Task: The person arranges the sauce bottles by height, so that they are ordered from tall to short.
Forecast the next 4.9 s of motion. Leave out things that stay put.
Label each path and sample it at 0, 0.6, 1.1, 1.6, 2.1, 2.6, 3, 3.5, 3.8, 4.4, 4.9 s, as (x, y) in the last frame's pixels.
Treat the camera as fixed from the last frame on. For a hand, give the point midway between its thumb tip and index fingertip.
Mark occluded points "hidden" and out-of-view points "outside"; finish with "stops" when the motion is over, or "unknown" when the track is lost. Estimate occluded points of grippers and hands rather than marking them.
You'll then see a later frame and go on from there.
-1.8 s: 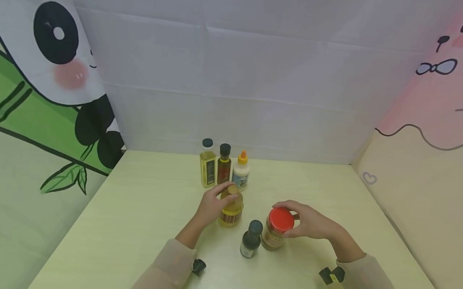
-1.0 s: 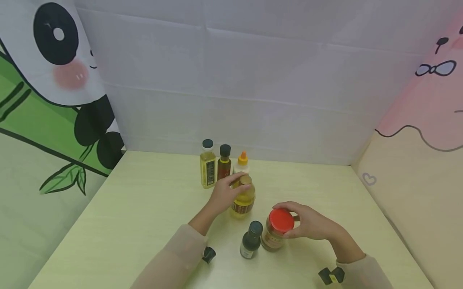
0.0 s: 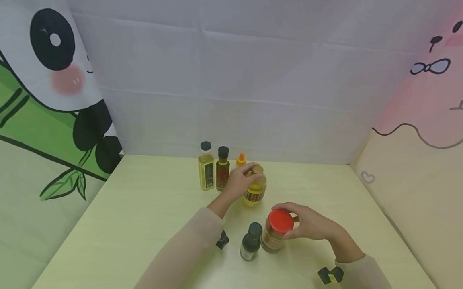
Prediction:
left hand: (254, 169) (257, 165) (259, 164) (260, 163) (259, 163) (257, 162) (255, 162) (253, 166) (251, 170) (249, 178) (251, 189)

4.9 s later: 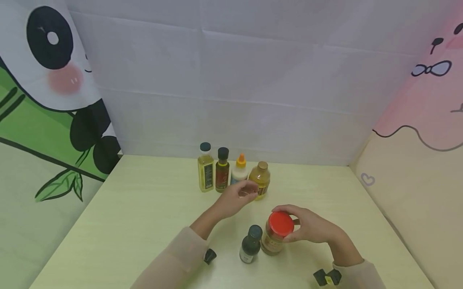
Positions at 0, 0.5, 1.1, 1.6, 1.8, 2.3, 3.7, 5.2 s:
small dark bottle with dark cap: (250, 245) (250, 245) (250, 245) (250, 245) (250, 245) (250, 244) (251, 233) (261, 201)
left hand: (251, 191) (252, 200) (251, 218) (252, 231) (252, 234) (251, 234) (250, 220) (261, 189)

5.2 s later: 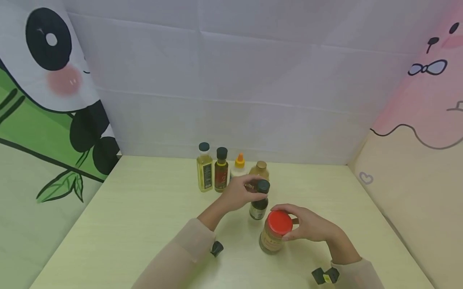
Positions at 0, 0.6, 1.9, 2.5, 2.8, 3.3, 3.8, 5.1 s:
small dark bottle with dark cap: (260, 201) (270, 194) (276, 187) stops
sauce jar with red lid: (275, 232) (274, 232) (274, 232) (273, 232) (273, 232) (274, 233) (274, 233) (285, 214)
left hand: (259, 188) (271, 182) (276, 175) stops
right hand: (269, 222) (269, 221) (269, 222) (268, 222) (267, 223) (269, 223) (268, 224) (281, 202)

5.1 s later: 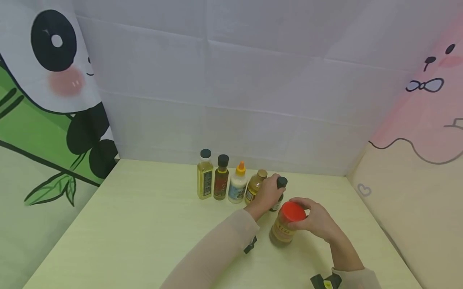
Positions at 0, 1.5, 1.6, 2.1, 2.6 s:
sauce jar with red lid: (287, 224) (294, 200) stops
right hand: (282, 211) (290, 188) (290, 187) stops

